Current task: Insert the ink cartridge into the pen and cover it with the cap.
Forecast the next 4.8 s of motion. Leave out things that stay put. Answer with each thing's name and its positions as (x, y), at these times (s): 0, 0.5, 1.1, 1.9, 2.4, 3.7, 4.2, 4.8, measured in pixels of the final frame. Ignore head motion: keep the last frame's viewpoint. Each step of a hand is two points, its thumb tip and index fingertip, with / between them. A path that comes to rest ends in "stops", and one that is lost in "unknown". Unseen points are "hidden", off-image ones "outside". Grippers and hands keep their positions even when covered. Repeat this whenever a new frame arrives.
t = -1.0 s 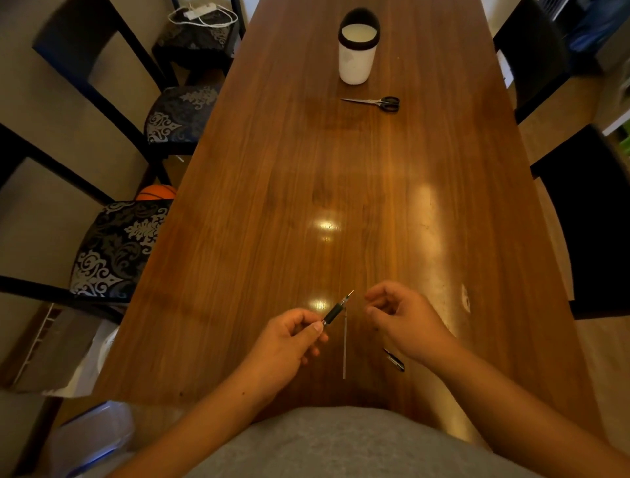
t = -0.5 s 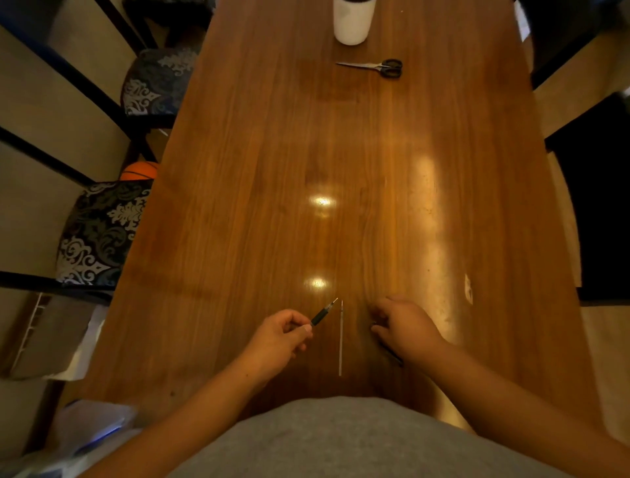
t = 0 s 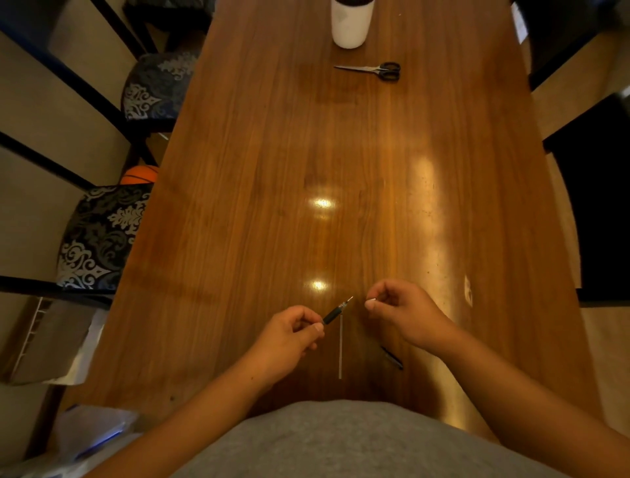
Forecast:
pen with black grip: (324, 322) (348, 335) (356, 361) (357, 374) (356, 384) (359, 357) (307, 376) (303, 391)
small silver pen tip cone: (372, 300) (386, 310) (394, 342) (395, 350) (397, 362) (395, 336) (333, 353) (327, 366)
left hand: (320, 325)/(326, 324) (344, 339)/(350, 338) (355, 360)/(361, 361) (350, 368)/(362, 372) (350, 377)/(362, 378) (356, 357)/(360, 358) (305, 381)/(306, 382) (302, 395)/(304, 396)
right hand: (367, 303)/(367, 302) (379, 313)/(380, 312) (381, 338)/(389, 346) (389, 352)/(380, 347) (394, 366)/(382, 362) (391, 324)/(389, 347) (392, 362)/(399, 354) (389, 359)/(391, 363)

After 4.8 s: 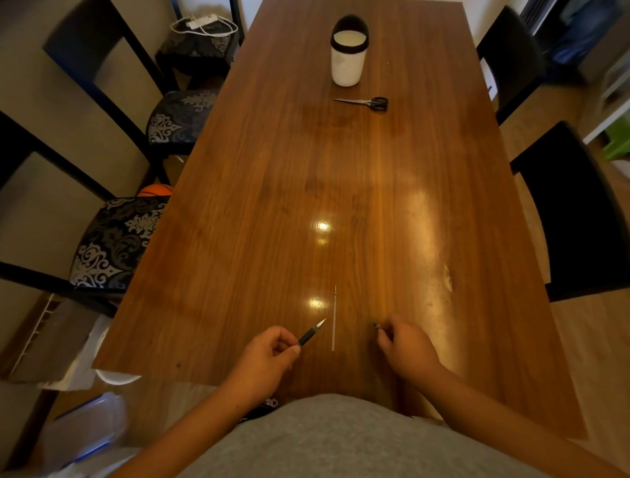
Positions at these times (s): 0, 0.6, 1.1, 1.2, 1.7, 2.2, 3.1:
pen with black grip: (299, 344) (332, 315) (343, 309) (343, 306) (350, 292) (343, 293) (302, 320)
pen cap with black clip: (378, 328) (387, 282) (385, 280) (385, 278) (383, 261) (370, 257) (321, 302)
small silver pen tip cone: (321, 323) (360, 291) hidden hidden hidden hidden hidden
left hand: (298, 347)/(300, 347) (328, 321)/(331, 319) (340, 314)/(343, 311) (340, 311)/(345, 308) (344, 296)/(353, 297) (343, 297)/(343, 299) (298, 324)/(299, 324)
right hand: (376, 330)/(378, 333) (385, 282)/(379, 277) (381, 280)/(375, 280) (380, 279)/(375, 278) (377, 265)/(371, 264) (362, 262)/(359, 264) (373, 353)/(383, 319)

